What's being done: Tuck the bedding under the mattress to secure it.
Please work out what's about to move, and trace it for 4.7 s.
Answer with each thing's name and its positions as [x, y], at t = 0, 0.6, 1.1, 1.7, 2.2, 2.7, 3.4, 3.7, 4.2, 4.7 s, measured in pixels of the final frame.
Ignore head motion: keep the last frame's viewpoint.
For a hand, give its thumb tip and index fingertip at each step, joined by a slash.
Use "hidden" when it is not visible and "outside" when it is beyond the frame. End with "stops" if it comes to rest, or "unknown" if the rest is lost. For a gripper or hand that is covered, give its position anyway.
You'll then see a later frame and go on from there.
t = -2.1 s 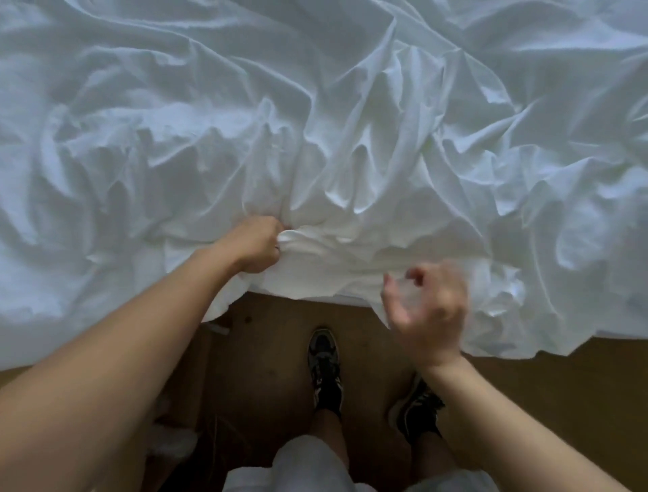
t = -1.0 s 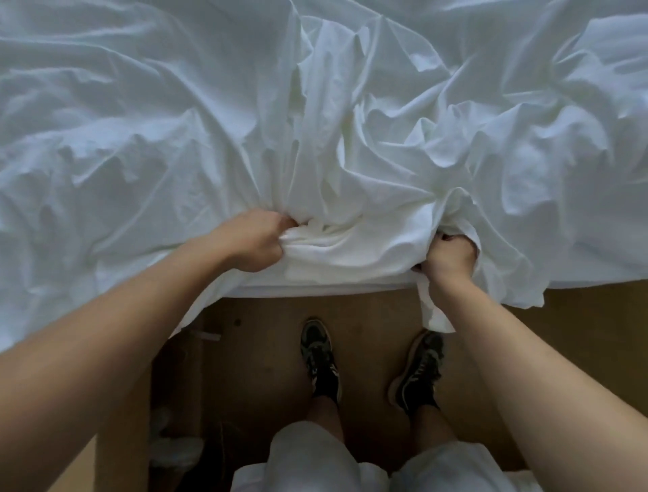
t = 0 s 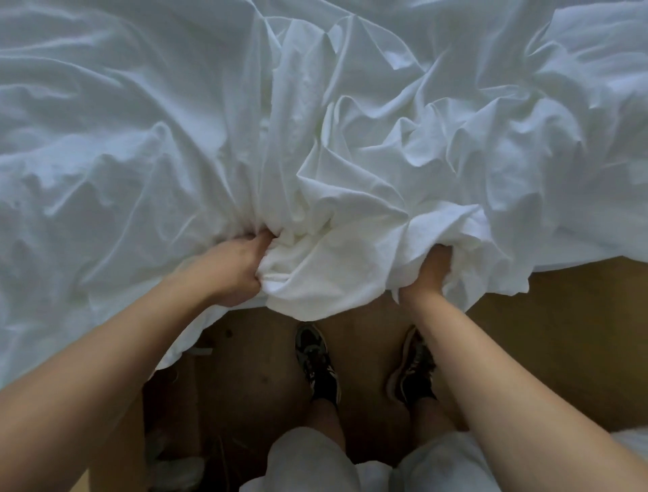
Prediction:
white duvet cover: [304, 162] [286, 139] [268, 148] [286, 121] [316, 90] [321, 101] [336, 18] [408, 24] [443, 23] [467, 1]
left hand: [257, 275]/[275, 220] [255, 298]/[271, 260] [271, 203]/[266, 182] [348, 183]/[347, 188] [354, 167]/[328, 121] [319, 39]/[297, 51] outside outside outside [594, 124]/[551, 133]
right hand: [410, 251]/[415, 230] [490, 252]/[487, 254] [386, 136]/[392, 153] [363, 121]/[390, 97] [425, 81]/[427, 83] [393, 60]/[395, 75] [414, 6]/[429, 8] outside [502, 26]/[504, 28] [576, 23]/[549, 63]

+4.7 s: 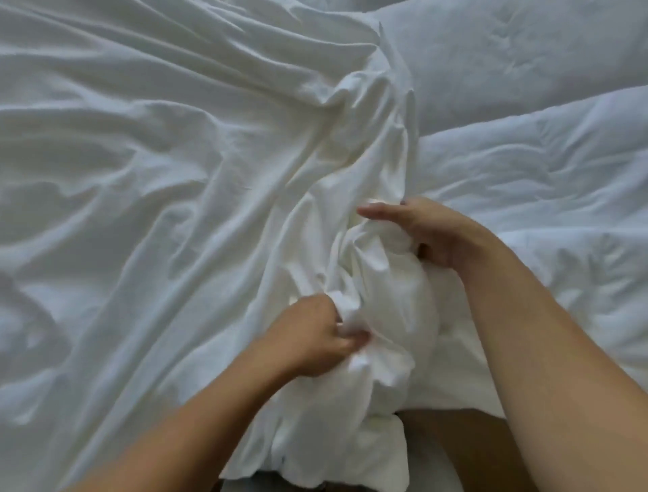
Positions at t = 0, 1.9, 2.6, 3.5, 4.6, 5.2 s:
white duvet cover: [223, 213] [193, 351] [182, 377] outside outside outside
left hand: [376, 335]/[363, 317] [228, 434]/[229, 405] [216, 442]/[229, 446] outside outside/[75, 338] outside
right hand: [353, 219]/[364, 234] outside outside outside [393, 404]/[413, 418] outside

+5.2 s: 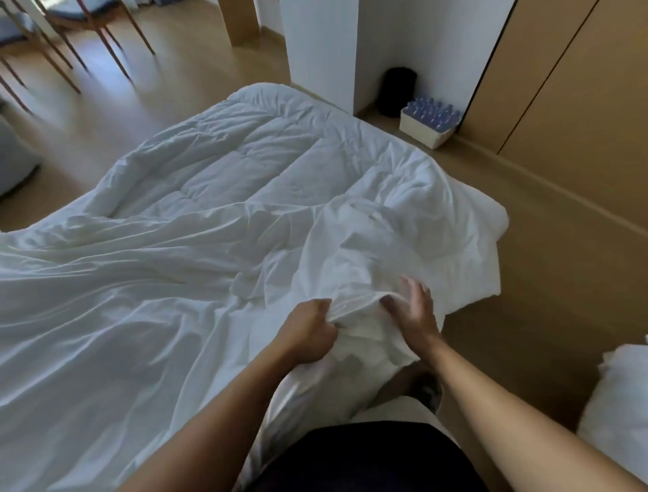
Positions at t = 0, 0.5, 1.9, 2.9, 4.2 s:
white duvet cover: [192, 314] [182, 336] [232, 304] [198, 321] [235, 346]
white quilted duvet: [289, 162] [289, 162] [287, 161] [285, 165] [262, 172]
left hand: [325, 327]/[331, 329] [337, 324]/[343, 312] [392, 251]/[380, 236] [350, 282]/[335, 274] [459, 300]/[436, 298]
right hand: [381, 296]/[400, 279] [397, 295]/[396, 294] [386, 218]/[373, 242] [359, 233]/[348, 253] [450, 216]/[443, 210]

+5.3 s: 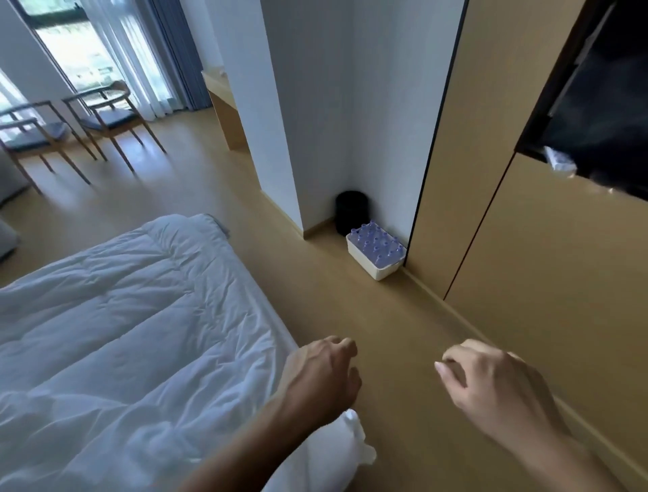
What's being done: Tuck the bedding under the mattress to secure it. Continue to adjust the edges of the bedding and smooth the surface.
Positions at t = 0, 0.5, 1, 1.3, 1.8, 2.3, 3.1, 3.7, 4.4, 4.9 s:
white duvet cover: [91, 451] [91, 451] [91, 451] [91, 451] [91, 451] [91, 451] [91, 451] [91, 451] [91, 451] outside
left hand: [354, 362]/[354, 352] [379, 291]/[371, 283] [292, 200]/[286, 204] [250, 176]/[245, 178] [217, 138]/[211, 142] [175, 127]/[170, 129] [81, 116]/[79, 120] outside outside outside
right hand: [441, 380]/[456, 385] [448, 280]/[457, 287] [357, 194]/[363, 188] [311, 154]/[318, 155] [251, 115]/[259, 120] [197, 108]/[201, 110] [102, 119]/[98, 114] outside outside outside

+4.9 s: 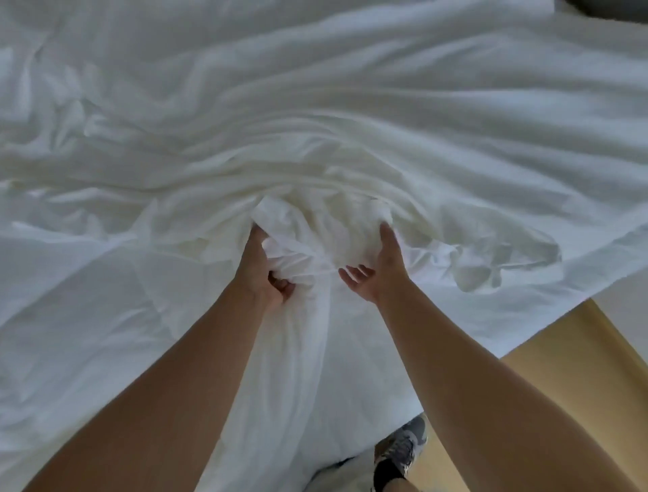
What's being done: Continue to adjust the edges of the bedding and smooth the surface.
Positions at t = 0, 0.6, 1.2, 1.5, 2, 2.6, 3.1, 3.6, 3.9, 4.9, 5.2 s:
white duvet cover: [324, 142] [332, 181] [355, 194] [319, 211] [260, 254] [202, 320] [185, 357] [198, 359] [200, 365] [204, 351] [230, 323]
white quilted duvet: [111, 325] [111, 325] [111, 325] [111, 325] [111, 325] [111, 325] [111, 325] [111, 325] [111, 325] outside [60, 461]
left hand: [272, 210]/[298, 238] [317, 217]/[324, 211] [265, 339]/[282, 344] outside [196, 473]/[192, 476] outside outside outside outside outside [209, 483]/[187, 445]
right hand: [372, 221]/[363, 249] [370, 258]/[359, 250] unknown

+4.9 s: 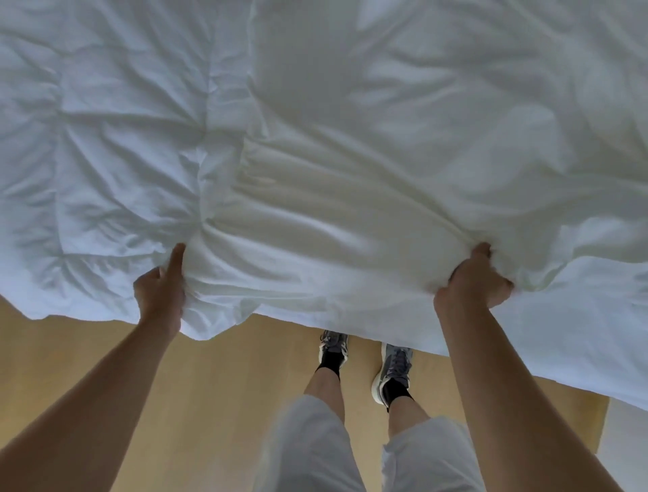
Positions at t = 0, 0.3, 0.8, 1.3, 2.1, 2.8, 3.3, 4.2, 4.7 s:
white duvet cover: [425, 162] [445, 164] [516, 166] outside outside outside outside outside outside
white quilted duvet: [116, 162] [164, 153] [164, 153] hidden hidden hidden hidden hidden hidden
left hand: [185, 243]/[187, 271] [370, 259]/[366, 219] [340, 281]/[341, 274] [594, 303]/[610, 277] outside outside outside outside outside
right hand: [486, 236]/[492, 249] [408, 275]/[398, 287] [619, 277]/[594, 287] outside outside outside outside outside outside

